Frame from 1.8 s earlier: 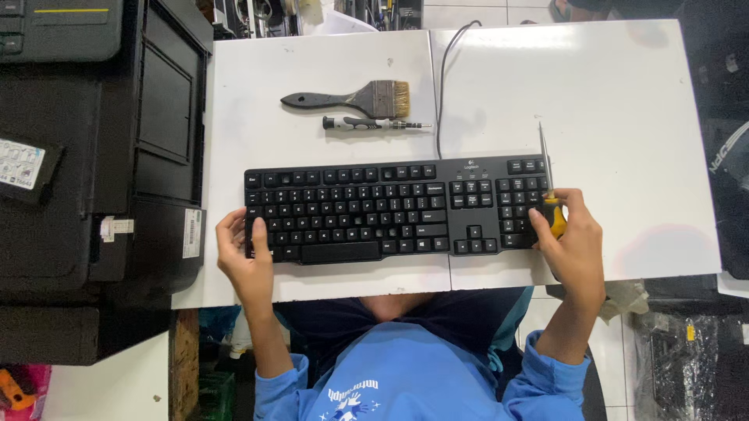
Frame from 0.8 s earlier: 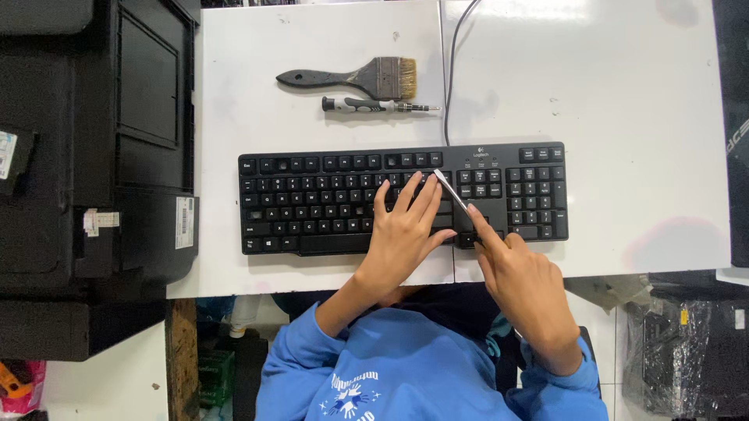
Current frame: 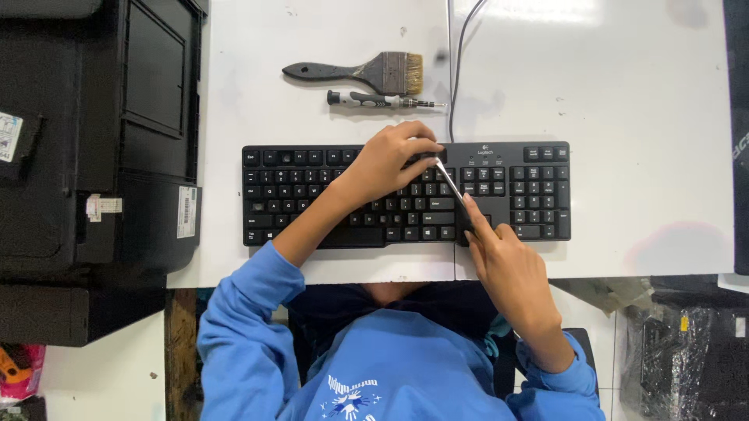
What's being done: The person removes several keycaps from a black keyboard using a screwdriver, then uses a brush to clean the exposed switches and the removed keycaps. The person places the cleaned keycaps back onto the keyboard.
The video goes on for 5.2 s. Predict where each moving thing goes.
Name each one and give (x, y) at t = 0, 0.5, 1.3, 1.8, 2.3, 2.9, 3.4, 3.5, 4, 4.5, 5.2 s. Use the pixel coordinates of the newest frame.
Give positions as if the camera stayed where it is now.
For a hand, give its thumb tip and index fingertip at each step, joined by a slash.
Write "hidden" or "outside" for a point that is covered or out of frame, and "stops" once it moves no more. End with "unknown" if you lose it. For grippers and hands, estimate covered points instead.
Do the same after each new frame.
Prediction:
yellow-handled screwdriver: (467, 207) (464, 207) (475, 202) (483, 202) (472, 198) (598, 134) (587, 147) (586, 146) (586, 146) (621, 136) (573, 164)
left hand: (434, 160)/(436, 153) (426, 119)/(426, 116) (432, 155)/(436, 146) (428, 156)/(433, 143) (427, 156)/(432, 142) (426, 157)/(427, 147) (422, 161)/(429, 152) (421, 163)/(430, 151) (410, 133)/(419, 115) (383, 169)/(383, 146) (282, 194)/(253, 161)
right hand: (472, 242)/(465, 199) (470, 241)/(465, 200) (490, 234)/(472, 195) (498, 226)/(474, 192) (482, 217)/(464, 190) (593, 151)/(601, 129) (584, 163)/(590, 142) (585, 164)/(590, 144) (584, 162)/(589, 141) (612, 155)/(623, 135) (552, 174)/(557, 174)

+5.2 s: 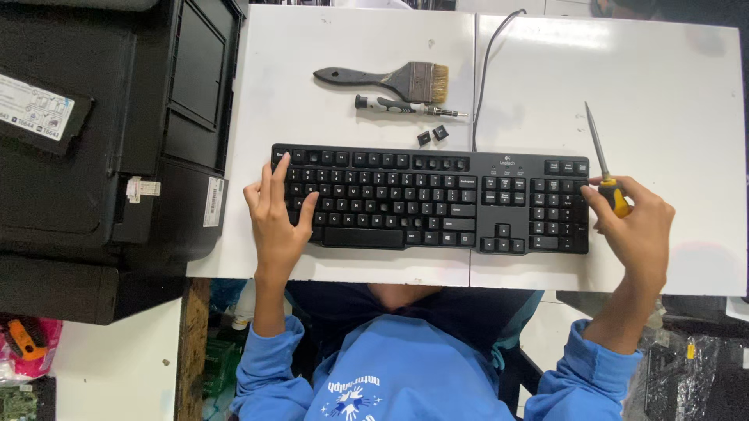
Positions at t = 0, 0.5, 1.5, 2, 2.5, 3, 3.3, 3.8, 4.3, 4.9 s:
yellow-handled screwdriver: (606, 178) (604, 167) (474, 203) (470, 198) (469, 192) (460, 198) (451, 192) (447, 195) (414, 193) (433, 192)
left hand: (314, 194)/(287, 158) (318, 203)/(294, 169) (408, 168)/(423, 155) (412, 165)/(418, 157) (408, 160)/(418, 154) (406, 159)/(418, 155) (399, 159)/(412, 155) (398, 160)/(411, 155) (380, 160)/(401, 152) (377, 153)/(402, 153)
right hand: (585, 187)/(589, 187) (586, 178)/(596, 177) (481, 228)/(461, 190) (477, 224)/(456, 184) (481, 215)/(456, 182) (466, 214)/(444, 182) (460, 207)/(435, 186) (452, 206)/(432, 186) (424, 206)/(404, 186) (444, 212)/(419, 180)

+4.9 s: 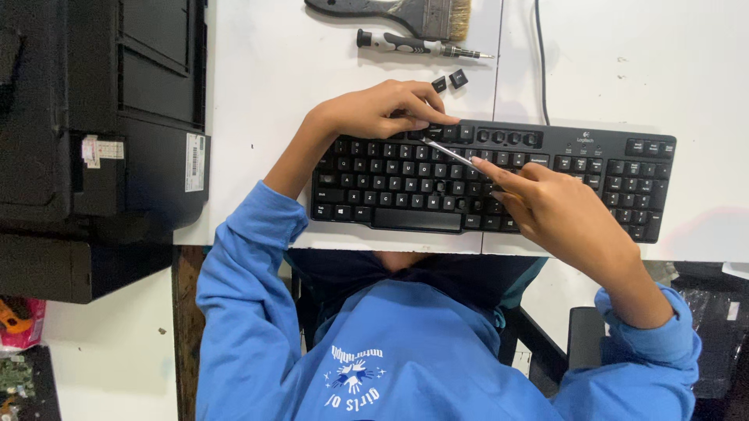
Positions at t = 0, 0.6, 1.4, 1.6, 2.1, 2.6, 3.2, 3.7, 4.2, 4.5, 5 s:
yellow-handled screwdriver: (491, 175) (487, 172) (473, 173) (471, 175) (455, 186) (458, 181) (458, 179) (452, 179) (432, 186) (423, 183) (432, 182)
left hand: (425, 124)/(457, 126) (426, 124)/(455, 125) (401, 122)/(425, 119) (400, 123)/(423, 125) (399, 127)/(420, 124) (401, 124)/(423, 118) (389, 132)/(416, 123) (389, 133)/(413, 122) (391, 131)/(413, 124) (408, 132)/(424, 117) (411, 146)/(430, 139)
right hand: (503, 199)/(475, 160) (496, 189)/(471, 157) (479, 197)/(458, 157) (472, 195)/(452, 155) (460, 205)/(443, 163) (463, 194)/(443, 165) (462, 193)/(444, 165) (456, 190)/(436, 162) (435, 194)/(412, 166) (429, 196)/(409, 167) (425, 191)/(406, 163)

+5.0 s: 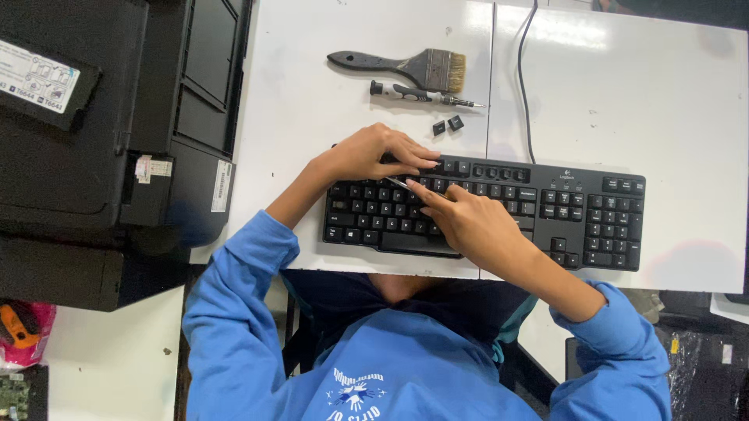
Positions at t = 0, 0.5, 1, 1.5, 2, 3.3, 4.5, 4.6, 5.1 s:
yellow-handled screwdriver: (439, 203) (419, 200) (409, 199) (410, 200) (421, 208) (570, 143) stops
left hand: (419, 175)/(435, 169) (413, 127)/(435, 155) (412, 140)/(430, 161) (410, 178)/(424, 171) (414, 173)/(429, 166) (346, 161)/(353, 156) (378, 153)/(360, 145) (377, 153)/(363, 147) (405, 123)/(395, 125)
right hand: (430, 214)/(414, 190) (428, 215)/(408, 191) (415, 211)/(397, 188) (408, 207)/(393, 190) (429, 218)/(408, 199) (407, 195)/(380, 165) (430, 174)/(425, 169) (434, 172)/(418, 166) (429, 174)/(441, 171)

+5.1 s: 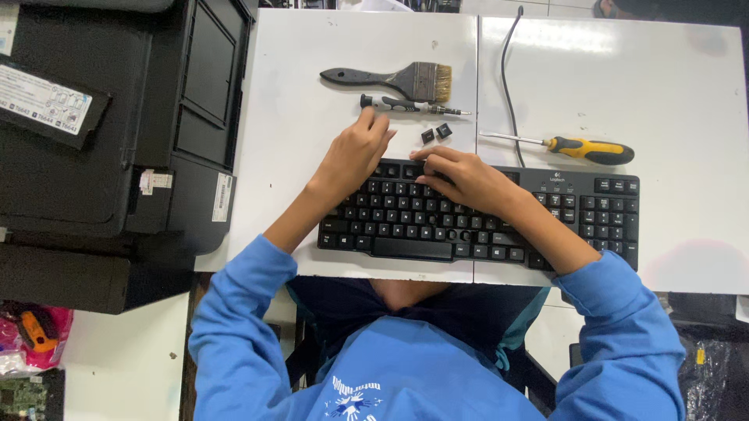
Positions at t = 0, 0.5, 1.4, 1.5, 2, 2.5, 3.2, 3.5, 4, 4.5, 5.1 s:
paintbrush with dark handle: (391, 80) (391, 80) (391, 80) (391, 80) (391, 80) (384, 83) (361, 56) (397, 124) (471, 145) (415, 160) (331, 157)
left hand: (392, 132)/(383, 134) (409, 125)/(400, 122) (407, 123)/(403, 123) (403, 116)/(401, 116) (379, 96)/(376, 62) (374, 104)/(364, 78) (346, 88)/(337, 94) (396, 147)/(394, 124) (450, 151)/(466, 121) (350, 94)/(360, 95) (367, 118)/(364, 100)
right hand: (417, 179)/(428, 176) (422, 156)/(435, 171) (445, 170)/(429, 165) (463, 182)/(430, 181) (478, 145)/(453, 134) (466, 138)/(458, 132) (486, 133)/(475, 127) (477, 124)/(500, 91) (444, 145)/(453, 149) (391, 164)/(408, 168) (308, 160)/(325, 158)

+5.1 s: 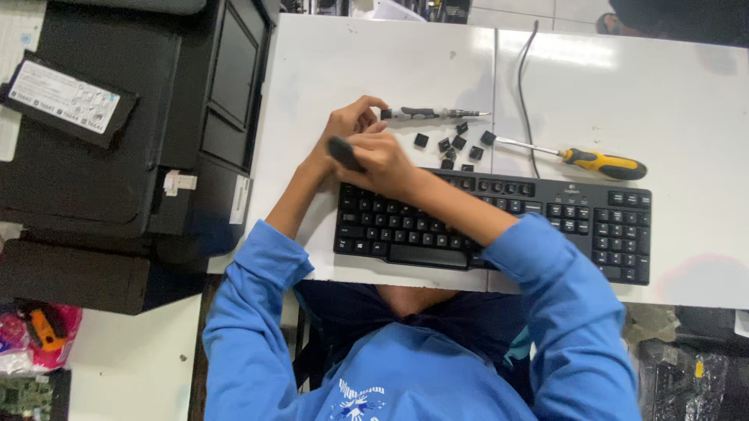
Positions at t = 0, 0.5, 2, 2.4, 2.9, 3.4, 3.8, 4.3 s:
paintbrush with dark handle: (355, 163) (510, 169) (450, 155) (460, 153) (462, 144) (474, 154) (542, 158) (546, 177)
right hand: (331, 164)/(347, 163) (491, 162)/(512, 180) (458, 178)/(465, 170) (456, 180)/(457, 162) (469, 169)/(483, 170) (479, 181)/(488, 172) (542, 190)/(568, 178) (527, 191)/(511, 177)

